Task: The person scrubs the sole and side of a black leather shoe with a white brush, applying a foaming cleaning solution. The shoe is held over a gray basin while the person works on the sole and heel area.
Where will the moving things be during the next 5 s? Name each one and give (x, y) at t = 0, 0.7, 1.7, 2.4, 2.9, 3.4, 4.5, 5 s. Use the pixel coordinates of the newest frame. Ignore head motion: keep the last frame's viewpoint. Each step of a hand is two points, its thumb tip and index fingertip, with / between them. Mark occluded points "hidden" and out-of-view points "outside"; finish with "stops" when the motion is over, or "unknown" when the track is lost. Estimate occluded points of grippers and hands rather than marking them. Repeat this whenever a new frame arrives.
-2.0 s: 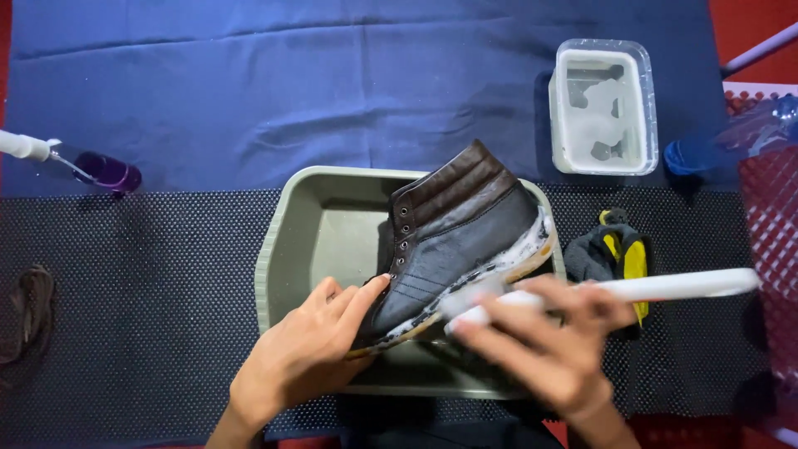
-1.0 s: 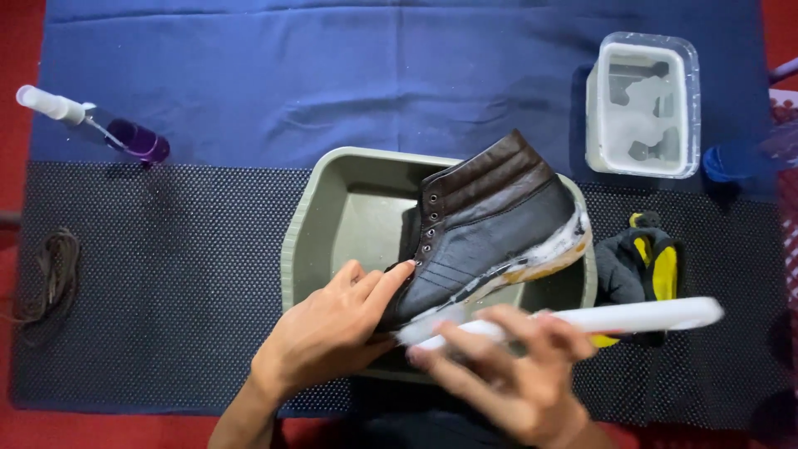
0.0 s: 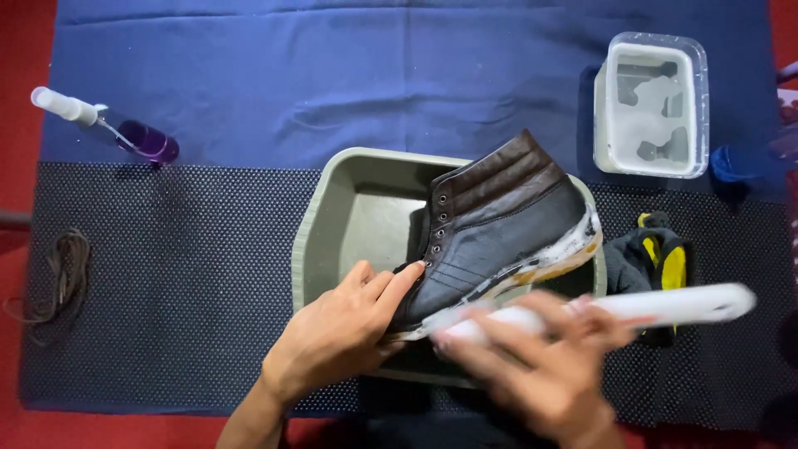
black leather high-top shoe: (496, 237) (491, 238) (484, 242) (483, 243) (479, 244) (474, 245) (466, 246) (463, 247)
white scrubbing brush: (589, 314) (674, 296) (720, 281) (691, 260) (685, 213) (662, 208) (665, 212) (665, 217)
left hand: (399, 339)/(417, 264) (395, 341)/(413, 262) (400, 341)/(412, 263) (399, 344)/(412, 264) (396, 346)/(411, 263) (393, 346)/(407, 263) (382, 345)/(402, 264) (382, 347)/(400, 269)
right hand: (474, 343)/(452, 333) (543, 316)/(521, 288) (598, 281)/(578, 261) (593, 267)/(605, 247) (602, 232)/(613, 198) (606, 211)/(608, 177) (600, 217)/(608, 188) (594, 233)/(608, 203)

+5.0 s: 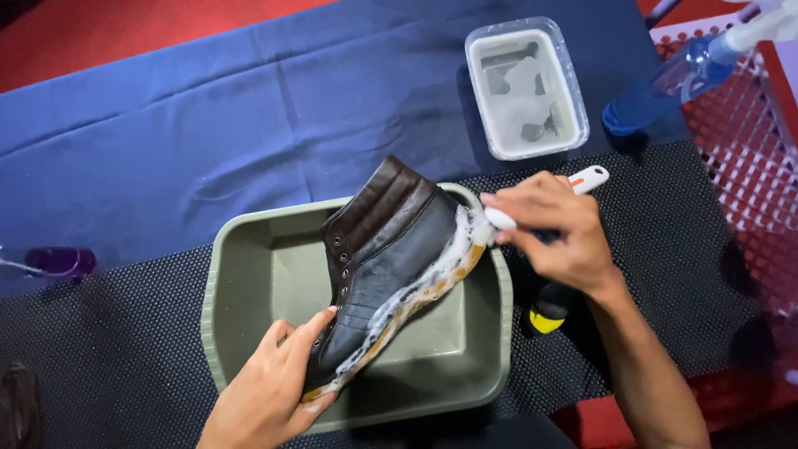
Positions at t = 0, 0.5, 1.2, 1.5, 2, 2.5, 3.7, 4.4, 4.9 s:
black leather high-top shoe: (389, 272) (391, 270) (382, 284) (389, 280) (405, 263) stops
white scrubbing brush: (544, 200) (544, 195) (543, 199) (542, 199) (557, 192) (555, 212) (550, 217) (549, 221) (549, 226)
left hand: (333, 394)/(327, 313) (336, 392)/(328, 311) (389, 189)/(361, 182) (439, 181)/(396, 160) (438, 177)/(386, 154) (445, 170)/(408, 165) (451, 169)/(421, 167) stops
right hand: (491, 230)/(487, 201) (488, 240)/(489, 210) (528, 207)/(520, 166) (527, 206)/(517, 165) (555, 202)/(548, 158) (512, 238)/(530, 225) (529, 250)/(553, 255) stops

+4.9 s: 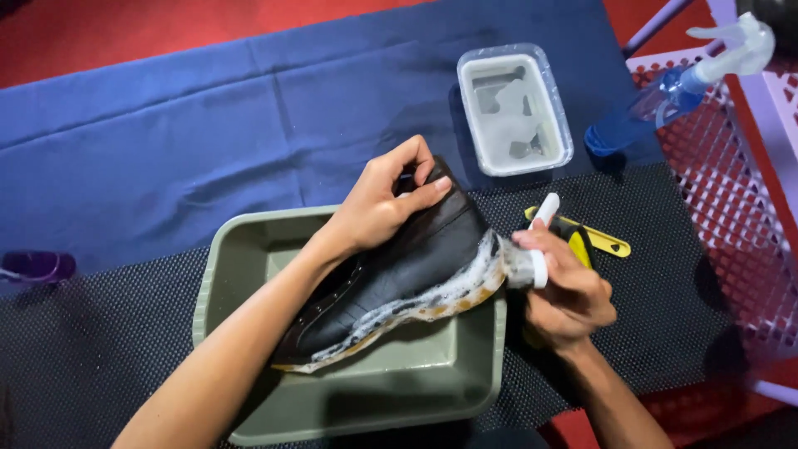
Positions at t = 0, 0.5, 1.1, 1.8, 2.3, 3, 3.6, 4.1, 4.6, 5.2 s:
white scrubbing brush: (539, 239) (550, 227) (555, 208) (552, 205) (537, 229) (543, 224) (536, 216) (542, 215) (543, 203) (576, 211)
right hand: (519, 262)/(540, 265) (519, 263)/(538, 252) (528, 242)/(519, 235) (524, 252)/(527, 240) (517, 286)/(537, 264) (522, 271)/(537, 269) (518, 258)/(534, 245) (521, 240)/(514, 226) (522, 226)/(509, 215) (522, 262)/(511, 244)

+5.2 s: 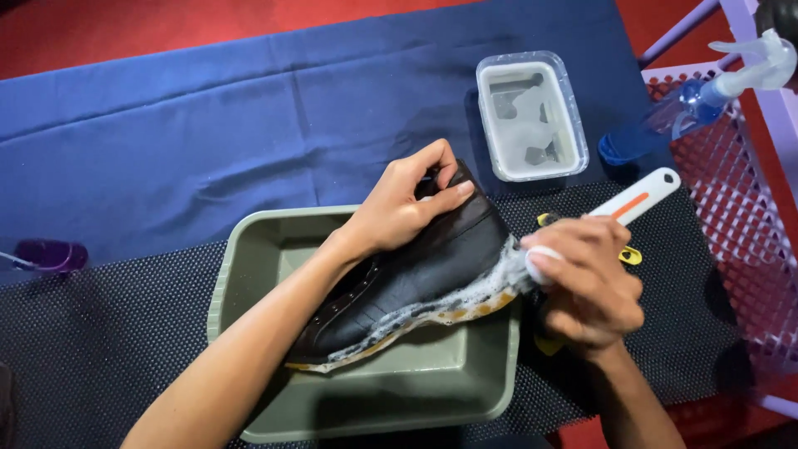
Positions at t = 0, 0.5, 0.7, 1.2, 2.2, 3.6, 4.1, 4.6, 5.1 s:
white scrubbing brush: (598, 222) (622, 237) (631, 256) (628, 296) (623, 285) (606, 258) (555, 242) (558, 248) (575, 263)
right hand: (542, 271)/(532, 252) (551, 293)/(528, 274) (543, 312)/(520, 298) (513, 339)/(491, 339) (485, 345)/(463, 331) (532, 319)/(531, 313) (536, 268)/(546, 281) (537, 285)/(543, 289) (539, 300)/(547, 308)

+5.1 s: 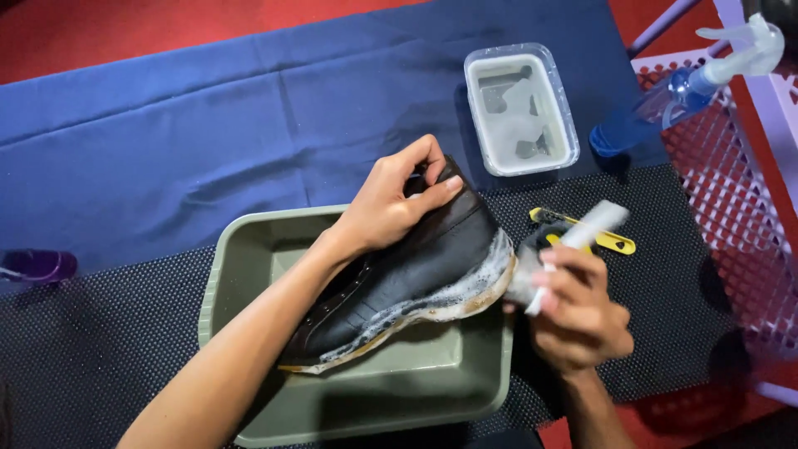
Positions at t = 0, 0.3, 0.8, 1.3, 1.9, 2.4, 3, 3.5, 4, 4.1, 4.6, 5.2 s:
white scrubbing brush: (569, 252) (580, 247) (561, 264) (585, 283) (610, 260) (568, 231) (566, 237) (612, 177) (575, 161) (573, 159) (575, 156) (576, 152)
right hand: (533, 290)/(541, 297) (530, 282)/(540, 287) (514, 295)/(538, 279) (513, 330)/(524, 320) (522, 304)/(523, 306) (528, 270)/(543, 244) (530, 268)/(546, 235) (531, 143)/(564, 123) (583, 171)/(567, 149) (578, 165)/(565, 144) (557, 159)/(559, 142) (561, 155)/(558, 143)

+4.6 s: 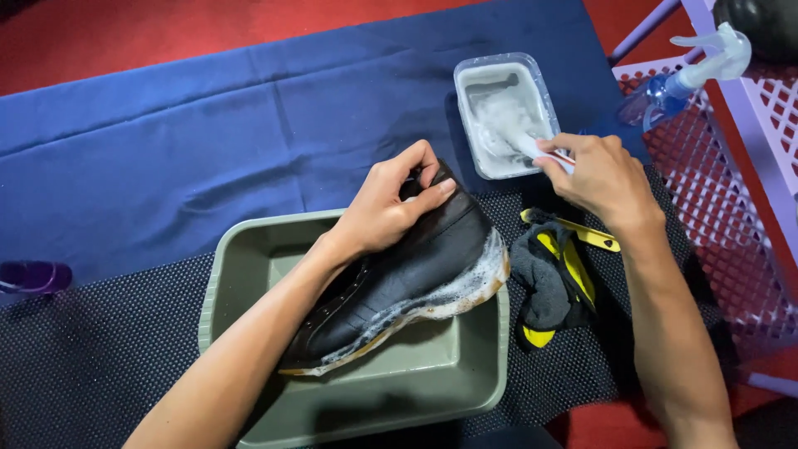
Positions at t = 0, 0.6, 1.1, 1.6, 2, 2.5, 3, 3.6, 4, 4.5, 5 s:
white scrubbing brush: (561, 160) (561, 156) (560, 156) (554, 149) (555, 147) (556, 144) (551, 151) (561, 114) (555, 119) (557, 125) (575, 116)
right hand: (544, 163)/(545, 147) (547, 159)/(544, 148) (541, 155)/(541, 146) (534, 152)/(538, 138) (534, 147)/(535, 135) (531, 148)/(528, 142) (531, 159)/(533, 129) (565, 132)/(577, 114) (565, 144)/(560, 126) (562, 152)/(563, 123) (555, 143)/(560, 140)

